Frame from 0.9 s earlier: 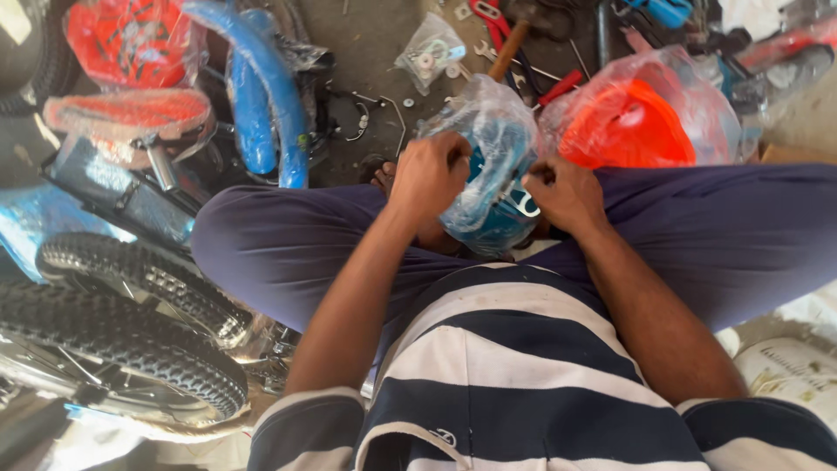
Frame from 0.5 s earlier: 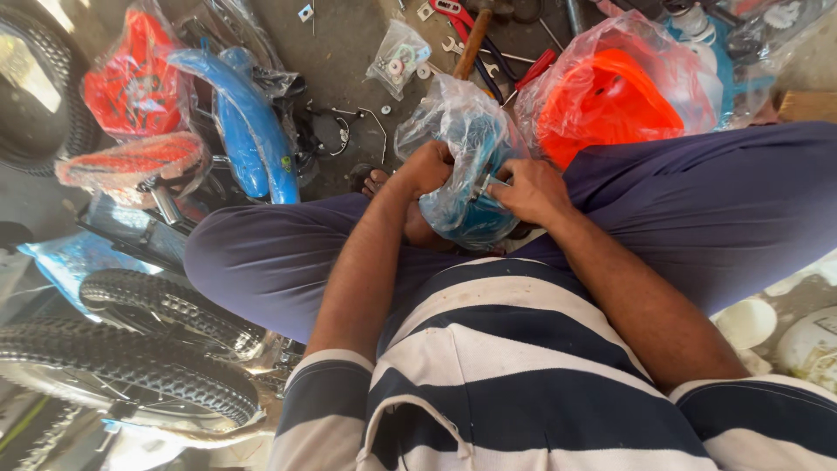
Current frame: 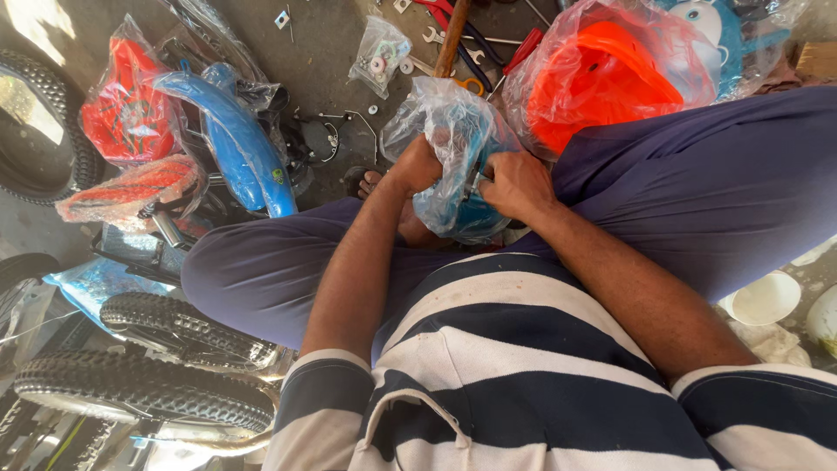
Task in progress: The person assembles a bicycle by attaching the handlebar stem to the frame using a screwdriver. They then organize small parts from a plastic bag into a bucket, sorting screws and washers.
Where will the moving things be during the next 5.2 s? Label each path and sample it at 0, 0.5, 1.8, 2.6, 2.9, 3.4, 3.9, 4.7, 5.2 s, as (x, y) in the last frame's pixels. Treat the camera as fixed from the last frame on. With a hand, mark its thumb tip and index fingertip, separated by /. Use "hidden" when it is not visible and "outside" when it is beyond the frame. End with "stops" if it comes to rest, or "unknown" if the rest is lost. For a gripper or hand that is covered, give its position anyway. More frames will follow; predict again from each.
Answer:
left hand: (451, 162)/(464, 146) (451, 164)/(461, 154) (467, 168)/(452, 157) (476, 169)/(459, 151) stops
right hand: (480, 184)/(490, 177) (481, 182)/(491, 176) (506, 151)/(492, 143) (480, 165)/(479, 157) (481, 166)/(479, 158) (481, 170)/(482, 161) (483, 164)/(488, 163) stops

